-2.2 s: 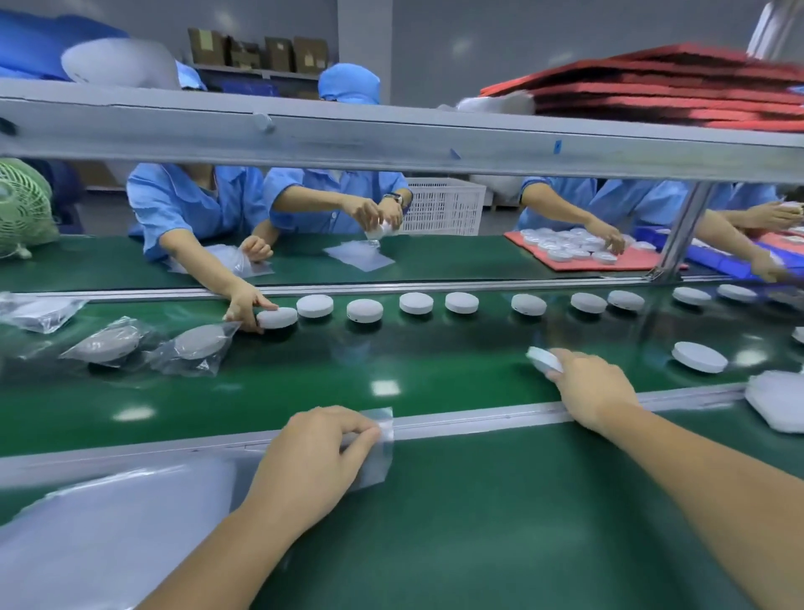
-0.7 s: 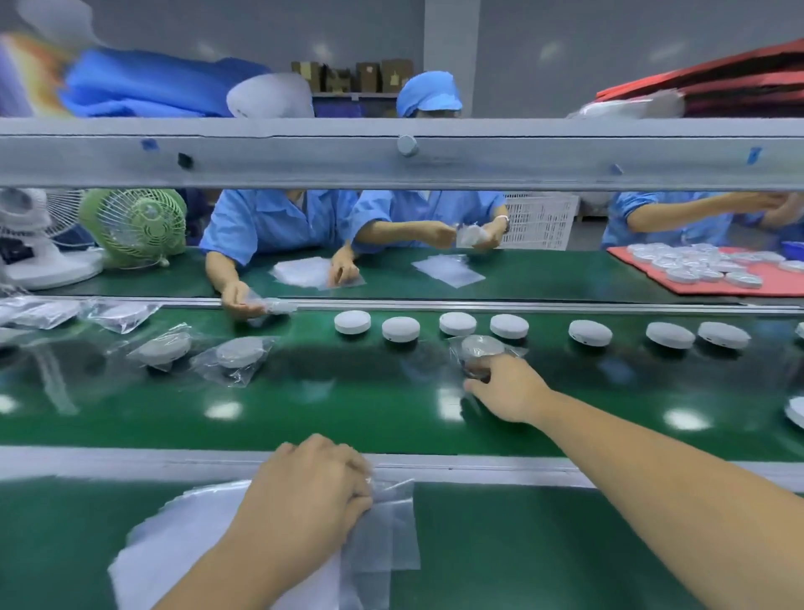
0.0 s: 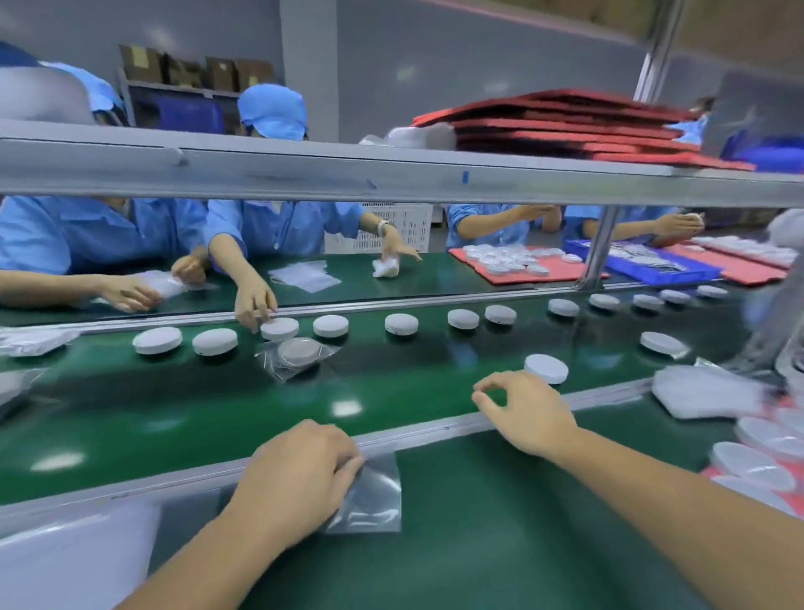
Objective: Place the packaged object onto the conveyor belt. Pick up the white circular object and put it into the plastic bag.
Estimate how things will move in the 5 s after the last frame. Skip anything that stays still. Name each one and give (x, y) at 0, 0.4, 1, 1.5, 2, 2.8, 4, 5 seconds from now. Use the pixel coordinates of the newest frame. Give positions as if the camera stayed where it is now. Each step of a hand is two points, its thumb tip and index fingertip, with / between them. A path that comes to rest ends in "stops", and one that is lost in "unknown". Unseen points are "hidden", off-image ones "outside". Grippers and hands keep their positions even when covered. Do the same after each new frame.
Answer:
white round disc: (545, 367) (532, 368) (471, 367) (440, 431) (369, 443) (307, 342) (254, 355) (254, 355)
white round disc: (662, 343) (662, 343) (662, 343) (662, 343) (662, 343) (662, 343) (662, 343) (522, 366)
clear plastic bag: (364, 496) (522, 412) (332, 429) (375, 473) (373, 442) (301, 344) (249, 360) (249, 360)
clear plastic bag: hidden hidden hidden hidden hidden (154, 537) (256, 403) (447, 487)
left hand: (361, 452)/(350, 463) (488, 386)/(487, 396) (415, 463)/(416, 454) (370, 467)/(359, 475) (394, 465)/(392, 419) (182, 518)/(187, 502) (262, 369)/(255, 380) (441, 460)/(429, 461)
right hand: (475, 393)/(474, 391) (530, 385)/(536, 354) (498, 385)/(475, 361) (460, 436)/(443, 416) (394, 430)/(391, 423) (283, 376)/(296, 370) (345, 372)/(363, 336) (507, 375)/(515, 359)

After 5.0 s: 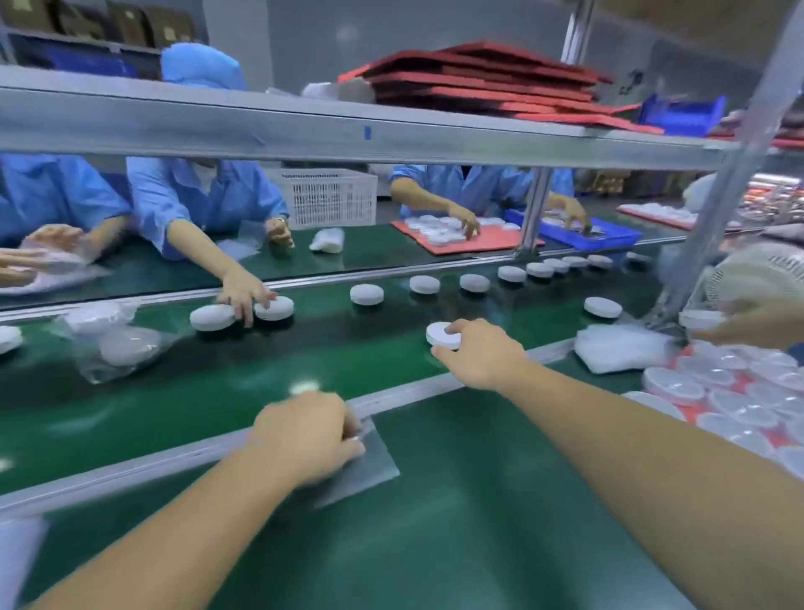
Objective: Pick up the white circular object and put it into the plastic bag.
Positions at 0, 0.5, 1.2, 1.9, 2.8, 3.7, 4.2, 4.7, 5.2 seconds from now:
white round disc: (443, 335) (387, 333) (250, 396) (224, 320) (86, 352) stops
white round disc: (603, 307) (603, 307) (603, 307) hidden hidden (200, 447) (213, 342) (135, 346) (135, 346)
white round disc: hidden hidden (473, 330) (473, 330) (473, 330) (473, 330) (460, 335) (451, 338) (445, 341)
clear plastic bag: (356, 465) (316, 411) (264, 419) (214, 325) (84, 354) stops
clear plastic bag: hidden hidden hidden hidden (227, 469) (144, 468) (194, 345) (130, 350) (130, 350)
clear plastic bag: hidden hidden hidden hidden hidden hidden outside outside (163, 437)
left hand: (365, 436)/(355, 438) (318, 404)/(322, 406) (310, 403)/(305, 351) (60, 515)/(71, 479) (289, 455)/(287, 454) (292, 452)/(293, 396) outside (48, 554)/(42, 547) (297, 447)/(276, 468)
right hand: (435, 345)/(445, 328) (411, 346)/(391, 333) (303, 361)/(292, 357) (260, 322)/(245, 320) (445, 347)/(460, 324) (278, 432)/(280, 399) (258, 334)/(248, 331) (188, 387)/(191, 375) (430, 350)/(448, 316)

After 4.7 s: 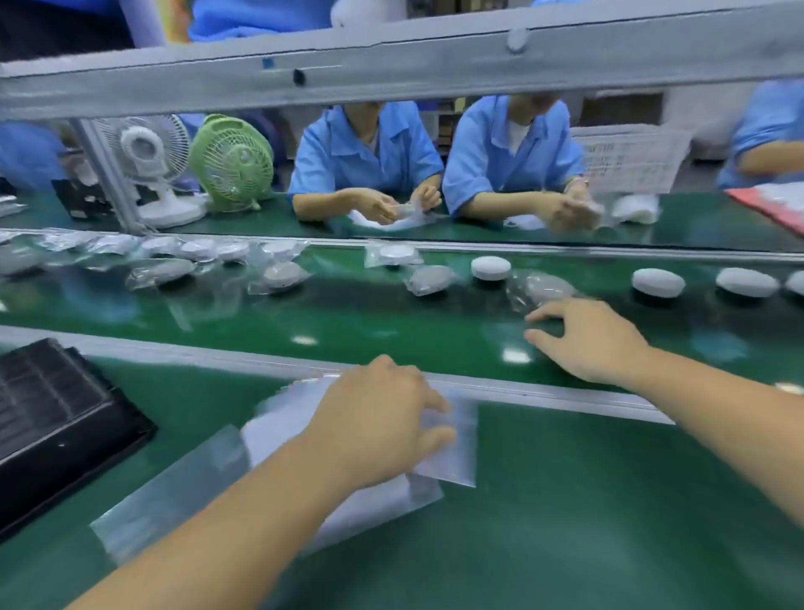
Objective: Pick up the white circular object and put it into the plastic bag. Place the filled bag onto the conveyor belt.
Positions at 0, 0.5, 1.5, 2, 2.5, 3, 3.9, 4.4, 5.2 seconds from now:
white round disc: outside outside (635, 386) (601, 359) (538, 358) (535, 290) (449, 287) stops
white round disc: hidden hidden outside outside outside outside outside (769, 386) (494, 284)
clear plastic bag: (440, 440) (565, 424) (569, 412) (575, 429) (544, 415) (523, 291) (446, 291) stops
clear plastic bag: hidden hidden hidden hidden hidden (414, 417) (750, 406) outside (490, 285)
left hand: (455, 428)/(441, 419) (651, 432)/(615, 442) (637, 358)/(646, 377) (681, 382)/(634, 282) (574, 298)/(567, 304) (423, 419)/(422, 395) (664, 429)/(646, 430) (669, 377)/(675, 378) (428, 417)/(411, 423)
right hand: (526, 330)/(524, 320) outside (685, 399)/(682, 371) (657, 311)/(638, 299) (591, 326)/(578, 303) (549, 295)/(536, 295) outside (734, 420)/(734, 382) (515, 301)/(509, 303)

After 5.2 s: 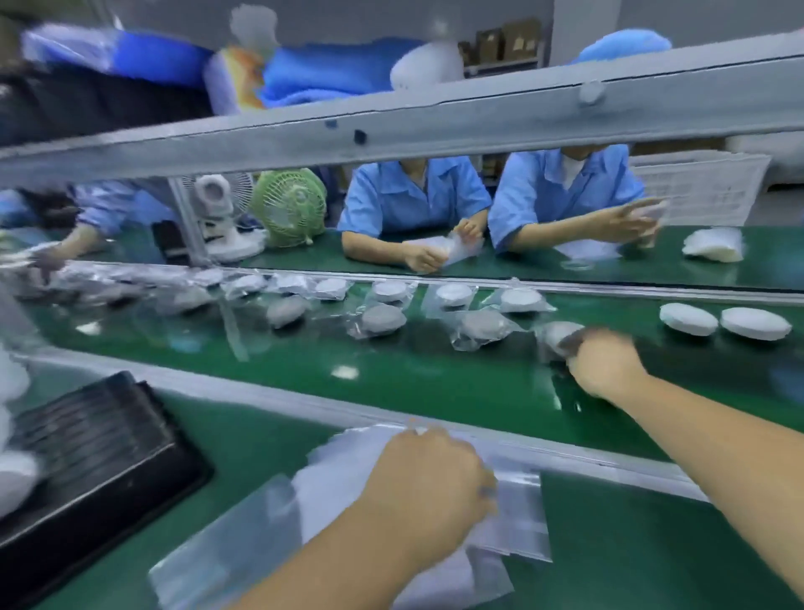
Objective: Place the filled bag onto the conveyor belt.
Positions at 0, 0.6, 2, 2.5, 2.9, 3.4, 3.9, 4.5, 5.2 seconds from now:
white round disc: (562, 338) (566, 359) stops
white round disc: outside outside outside outside outside outside outside hidden (564, 347)
clear plastic bag: (558, 341) (555, 359) stops
clear plastic bag: (509, 509) hidden outside outside hidden outside outside hidden (562, 353)
left hand: (488, 488)/(468, 492) (697, 474)/(668, 494) outside/(803, 561) (779, 558)/(766, 560) outside outside (802, 424)/(798, 441) (656, 418)/(655, 401) (548, 490)/(540, 474)
right hand: (579, 350)/(571, 351) (798, 500)/(764, 440) outside/(800, 505) outside outside outside outside (657, 455)/(635, 410) (583, 342)/(589, 352)

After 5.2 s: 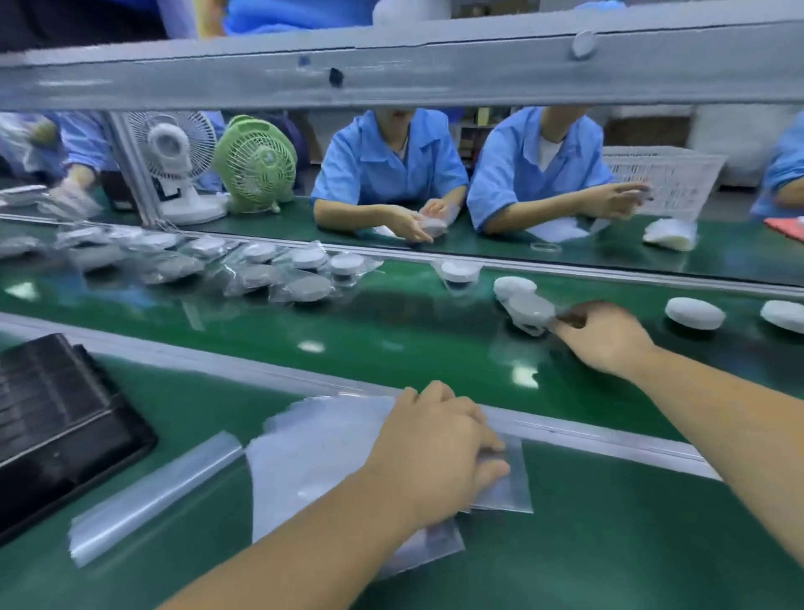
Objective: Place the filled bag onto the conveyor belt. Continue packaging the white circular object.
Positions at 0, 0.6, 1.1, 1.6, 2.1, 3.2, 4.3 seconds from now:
white round disc: (530, 311) (327, 218) stops
white round disc: outside outside outside (645, 412) (426, 234) stops
white round disc: outside outside outside outside outside (695, 418) (567, 369)
clear plastic bag: (529, 314) (316, 227) stops
clear plastic bag: (499, 475) (785, 460) outside (627, 400) (420, 235) stops
clear plastic bag: hidden hidden hidden hidden (540, 463) (661, 512) (561, 362)
left hand: (506, 454)/(499, 439) (646, 442)/(639, 447) (650, 403)/(655, 415) (549, 342)/(535, 322) (515, 436)/(504, 442) (669, 487)/(626, 445) (531, 389)/(505, 340)
right hand: (547, 318)/(553, 327) outside (696, 451)/(680, 412) (554, 370)/(546, 357) (612, 334)/(615, 332) (641, 440)/(686, 406) (544, 354)/(543, 348)

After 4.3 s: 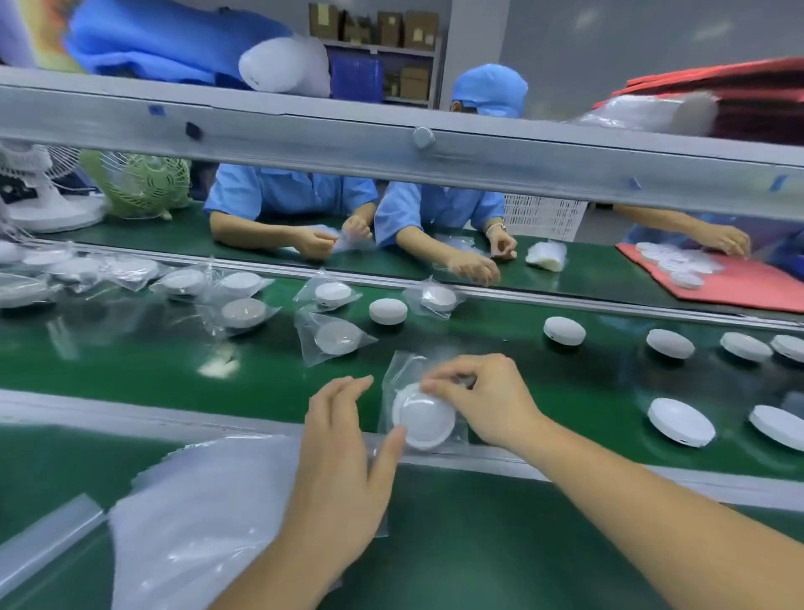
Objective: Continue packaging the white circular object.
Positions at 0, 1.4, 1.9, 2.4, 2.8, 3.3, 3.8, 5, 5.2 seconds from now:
white round disc: (423, 415) (406, 349) stops
white round disc: (681, 421) (465, 548) (478, 349) (475, 357) stops
white round disc: (779, 428) (779, 428) (779, 428) (653, 405) (469, 477) (516, 361) (457, 349) stops
white round disc: hidden outside outside outside outside outside (701, 406) (498, 327) (481, 332)
clear plastic bag: (423, 405) (401, 353) stops
clear plastic bag: hidden (506, 586) (463, 355) (473, 362) stops
clear plastic bag: hidden hidden (333, 496) (402, 489) (446, 483) (503, 359) (457, 351) stops
clear plastic bag: hidden hidden hidden hidden hidden hidden (405, 481) (495, 325) (483, 334)
left hand: (401, 429)/(382, 381) (448, 487)/(452, 453) (337, 508)/(342, 503) (418, 479)/(412, 487) (446, 476)/(455, 453) (385, 472)/(371, 459) (430, 511)/(438, 498) (407, 534)/(395, 519) (408, 542)/(411, 531)
right hand: (422, 387)/(420, 382) (447, 495)/(440, 466) (476, 366)/(467, 367) (634, 416)/(631, 378) (450, 493)/(451, 456) (530, 371)/(511, 362) (701, 425)/(712, 402) (513, 341)/(505, 349) (630, 385)/(658, 384)

